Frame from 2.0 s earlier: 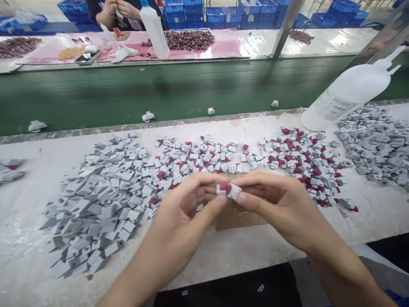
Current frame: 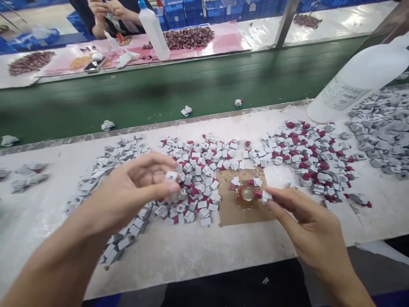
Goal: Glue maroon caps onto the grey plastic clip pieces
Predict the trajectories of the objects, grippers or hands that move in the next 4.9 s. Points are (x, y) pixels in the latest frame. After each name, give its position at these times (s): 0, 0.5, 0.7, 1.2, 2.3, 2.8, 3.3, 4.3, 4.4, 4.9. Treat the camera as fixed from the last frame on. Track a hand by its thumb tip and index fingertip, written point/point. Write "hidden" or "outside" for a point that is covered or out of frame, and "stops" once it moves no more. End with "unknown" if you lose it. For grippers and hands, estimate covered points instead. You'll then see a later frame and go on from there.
grey clip with maroon cap: (263, 196) (257, 197) (263, 196) (264, 194) (182, 89) (173, 105) stops
small grey plastic block: (171, 177) (222, 216) (227, 208) (250, 193) (173, 87) (166, 110) stops
grey clip with maroon cap: (238, 102) (238, 102) (238, 102) (238, 102) (203, 94) (235, 139) (275, 195) (259, 196) (257, 195) (263, 199)
small grey plastic block: hidden hidden hidden hidden hidden hidden hidden (208, 191) (222, 190) (236, 189)
left hand: (178, 186)/(171, 175) (229, 219)/(229, 215) (236, 211)/(231, 206) (267, 202)/(258, 191) (197, 97)/(193, 100) (189, 118)/(188, 109) (137, 160)/(132, 163) (216, 192)/(210, 187) (230, 192)/(225, 191) (247, 191)/(243, 188)
right hand: (269, 202)/(262, 191) (261, 203)/(254, 195) (266, 201)/(261, 193) (266, 199)/(265, 188) (204, 104)/(201, 101) unknown

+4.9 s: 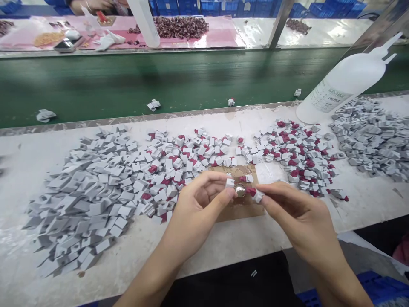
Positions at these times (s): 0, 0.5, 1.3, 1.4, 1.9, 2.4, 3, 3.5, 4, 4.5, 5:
grey clip with maroon cap: (256, 194) (261, 189) (169, 105) (175, 94) (208, 102) (186, 102) stops
small grey plastic block: (230, 183) (247, 185) (162, 106) (169, 94) (175, 97) (180, 99) stops
grey clip with maroon cap: (231, 102) (231, 102) (231, 102) (197, 101) (230, 152) (264, 200) (249, 196) (250, 199) (252, 197) (254, 197) (250, 198)
small grey plastic block: hidden hidden hidden hidden hidden hidden hidden hidden (129, 139) (133, 146) (206, 240)
left hand: (240, 186)/(236, 184) (259, 190)/(253, 186) (178, 112)/(177, 112) (180, 98)/(179, 102) (215, 106)/(209, 103) (125, 148)/(130, 145) (136, 148)/(136, 148) (139, 153)/(136, 154) (137, 151)/(139, 140) (142, 156)/(127, 158) (201, 249)/(204, 249)
right hand: (260, 194)/(253, 189) (264, 191)/(260, 182) (211, 110)/(197, 98) (205, 107)/(193, 100) (233, 156)/(236, 153) (265, 211)/(266, 194) (253, 200)/(249, 192) (252, 203)/(249, 194) (253, 203)/(251, 194) (256, 202)/(252, 193) (254, 203)/(249, 197)

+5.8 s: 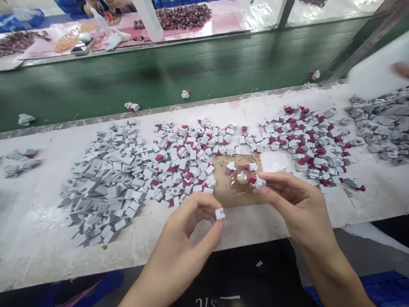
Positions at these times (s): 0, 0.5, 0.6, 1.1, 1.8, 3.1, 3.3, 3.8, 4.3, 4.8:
grey clip with maroon cap: (258, 181) (258, 171) (257, 171) (170, 155) (149, 72) (62, 97) stops
small grey plastic block: (220, 214) (241, 171) (241, 171) (155, 154) (146, 74) (60, 101) stops
grey clip with maroon cap: (185, 94) (185, 94) (185, 94) (185, 94) (193, 83) (280, 184) (270, 181) (250, 178) (264, 174) (247, 170)
small grey plastic block: hidden hidden hidden hidden hidden hidden (155, 134) (218, 178) (244, 173) (239, 171)
left hand: (220, 213)/(223, 212) (254, 177)/(253, 172) (253, 177)/(252, 172) (202, 167)/(204, 162) (165, 87)/(151, 79) unknown
right hand: (257, 186)/(257, 177) (262, 178)/(262, 169) (259, 178)/(260, 168) (211, 163)/(198, 154) (190, 87)/(187, 85) (280, 187)/(278, 182) (272, 183)/(270, 175) (255, 184)/(249, 176) (266, 177)/(264, 166) (246, 173)/(244, 161)

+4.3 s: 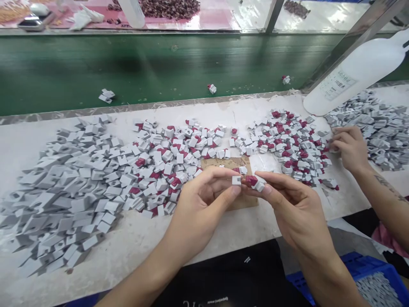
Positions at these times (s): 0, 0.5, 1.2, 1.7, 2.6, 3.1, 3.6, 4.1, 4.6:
grey clip with maroon cap: (256, 182) (233, 176) (147, 77) (178, 86) outside stops
small grey plastic block: (236, 181) (220, 174) (143, 81) (108, 82) outside stops
grey clip with maroon cap: (212, 88) (212, 88) (180, 91) (233, 133) (236, 183) (236, 184) (236, 185) (247, 183) (237, 206)
small grey plastic block: hidden hidden hidden hidden (130, 153) (201, 228) (202, 230) (223, 190) (227, 197)
left hand: (247, 182)/(244, 178) (241, 181)/(241, 178) (156, 78)/(154, 82) (183, 95)/(177, 92) (150, 164)/(150, 159) (200, 236)/(211, 226) (200, 238)/(209, 222) (230, 193)/(231, 188) (236, 199)/(241, 194)
right hand: (258, 184)/(256, 173) (239, 181)/(236, 169) (175, 87)/(176, 87) (227, 139)/(235, 135) (246, 190)/(238, 185) (244, 189)/(235, 183) (245, 191)/(237, 186) (253, 186)/(248, 175) (241, 198)/(235, 189)

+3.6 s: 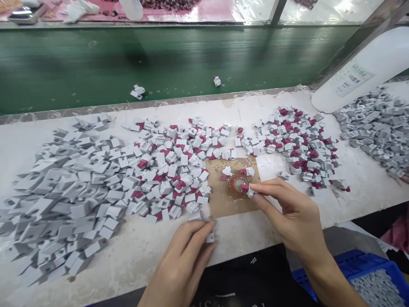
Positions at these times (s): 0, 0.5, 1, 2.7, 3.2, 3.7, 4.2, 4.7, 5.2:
grey clip with maroon cap: (248, 189) (268, 192) (263, 223) (121, 70) stops
small grey plastic block: (210, 236) (237, 198) (243, 206) (114, 74) stops
grey clip with maroon cap: (217, 81) (217, 81) (217, 81) hidden (275, 200) (274, 200) (281, 196) (297, 156) (260, 145)
small grey plastic block: hidden hidden hidden hidden hidden (95, 123) (223, 254) hidden (253, 128)
left hand: (207, 243)/(216, 226) (242, 198)/(244, 193) (249, 206)/(255, 201) (77, 122)/(76, 114) (121, 121)/(91, 126) (116, 125)/(100, 129) (202, 225)/(199, 221) (248, 173)/(249, 168) (253, 167)/(247, 165)
right hand: (255, 194)/(247, 189) (268, 191)/(262, 179) (256, 205)/(250, 196) unknown

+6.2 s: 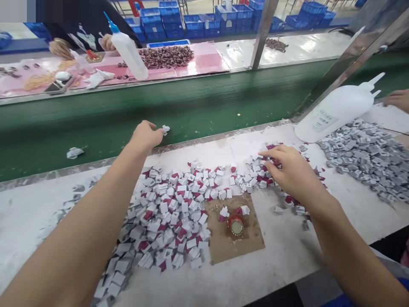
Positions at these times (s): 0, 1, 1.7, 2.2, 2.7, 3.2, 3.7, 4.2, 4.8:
grey clip with maroon cap: (166, 130) (79, 180) stops
small grey plastic block: (162, 132) (74, 182) (74, 182) (74, 182) (74, 182) (74, 182) (74, 182) (74, 182) hidden
grey clip with maroon cap: hidden (270, 164) (269, 192) (272, 235) (275, 247) (255, 251) (251, 245) (258, 253) (254, 276)
small grey plastic block: hidden hidden hidden hidden hidden (180, 277) (217, 270) (239, 256) (243, 266)
left hand: (167, 124)/(160, 126) (172, 220)/(159, 209) (175, 210)/(169, 201) (123, 265)/(122, 249) (128, 252)/(141, 236) (180, 288)/(177, 270) (225, 273)/(219, 261) (248, 260)/(245, 249) (251, 272)/(252, 263)
right hand: (265, 161)/(256, 156) (260, 165)/(265, 167) (273, 190)/(271, 185) (271, 246)/(271, 229) (279, 260)/(275, 241) (257, 258)/(253, 245) (252, 250)/(248, 240) (259, 259)/(256, 243) (253, 279)/(250, 269)

